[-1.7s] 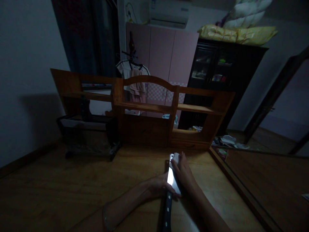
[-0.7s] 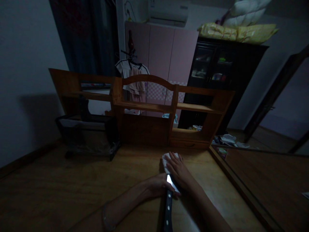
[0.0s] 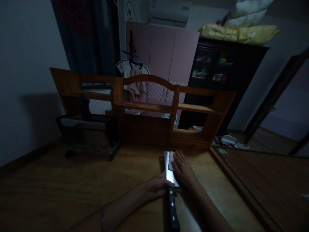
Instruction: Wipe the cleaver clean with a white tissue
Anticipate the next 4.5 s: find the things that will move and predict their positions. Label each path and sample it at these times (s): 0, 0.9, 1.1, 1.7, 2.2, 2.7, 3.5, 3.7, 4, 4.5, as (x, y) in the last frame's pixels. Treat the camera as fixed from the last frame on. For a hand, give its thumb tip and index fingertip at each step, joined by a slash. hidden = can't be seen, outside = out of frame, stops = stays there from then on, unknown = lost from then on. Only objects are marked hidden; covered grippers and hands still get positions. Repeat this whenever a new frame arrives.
steel cleaver with black handle: (171, 179) (171, 179) (170, 176) (165, 169) stops
left hand: (176, 187)/(178, 171) (176, 189)/(178, 171) (176, 187)/(177, 168) (170, 179)/(172, 163) (168, 178)/(172, 164) (170, 179)/(172, 162) (169, 180)/(171, 166) stops
right hand: (174, 163)/(173, 155) (176, 165)/(173, 156) (176, 164)/(173, 155) (172, 167)/(168, 156) (168, 170)/(163, 159) (169, 167)/(165, 157) (172, 164)/(171, 156) stops

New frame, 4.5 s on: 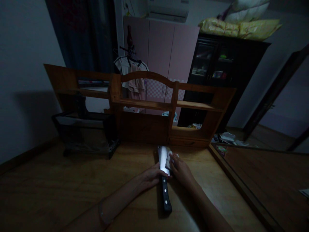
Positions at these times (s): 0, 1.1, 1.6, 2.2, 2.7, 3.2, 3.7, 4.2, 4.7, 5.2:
white tissue: (170, 160) (169, 160) (169, 160) (169, 161) (165, 161) (154, 159) (158, 158) (156, 156) (179, 150) (164, 159)
right hand: (171, 162)/(169, 154) (171, 164)/(168, 154) (171, 164)/(167, 155) (170, 164)/(166, 157) (169, 158)/(168, 156) (157, 156)/(157, 154) (161, 155)/(161, 151) (158, 153)/(157, 150) (182, 149)/(181, 145) (167, 165)/(163, 156)

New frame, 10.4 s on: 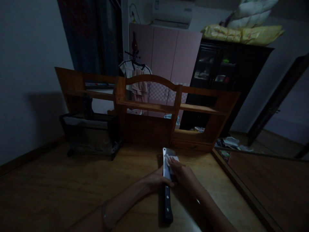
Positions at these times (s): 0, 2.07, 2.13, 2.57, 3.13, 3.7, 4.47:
white tissue: (171, 162) (174, 177) (176, 178) (172, 165) (171, 165) (171, 167) (171, 164)
right hand: (173, 169)/(167, 160) (178, 178)/(174, 179) (180, 177)/(176, 180) (179, 169)/(174, 168) (176, 171)/(169, 164) (176, 172)/(170, 168) (175, 170)/(170, 160)

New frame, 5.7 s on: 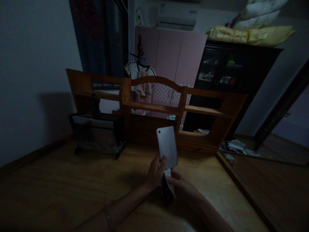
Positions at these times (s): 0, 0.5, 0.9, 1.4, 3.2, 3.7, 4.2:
steel cleaver with black handle: (168, 157) (168, 157) (167, 158) (167, 158) hidden (161, 159) hidden
white tissue: (169, 179) (172, 186) (171, 187) (172, 192) (161, 179) stops
right hand: (168, 178)/(162, 173) (170, 183)/(168, 187) (170, 189)/(167, 185) (172, 198)/(169, 192) (164, 186)/(159, 168) (165, 183)/(157, 174) (168, 184)/(159, 183)

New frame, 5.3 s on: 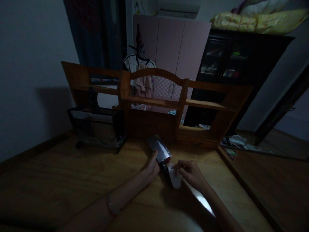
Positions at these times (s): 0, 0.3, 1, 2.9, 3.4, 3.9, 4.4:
white tissue: (174, 176) (167, 161) (164, 169) (172, 169) (160, 169) (159, 166) (165, 166)
left hand: (157, 149)/(164, 150) (158, 149)/(166, 151) (158, 149)/(168, 154) (158, 149)/(166, 152) (159, 150)/(169, 156) stops
right hand: (179, 171)/(174, 175) (175, 167)/(170, 162) (168, 175)/(163, 168) (179, 172)/(174, 171) (168, 176)/(160, 165) (167, 176)/(158, 164) (165, 179)/(159, 170)

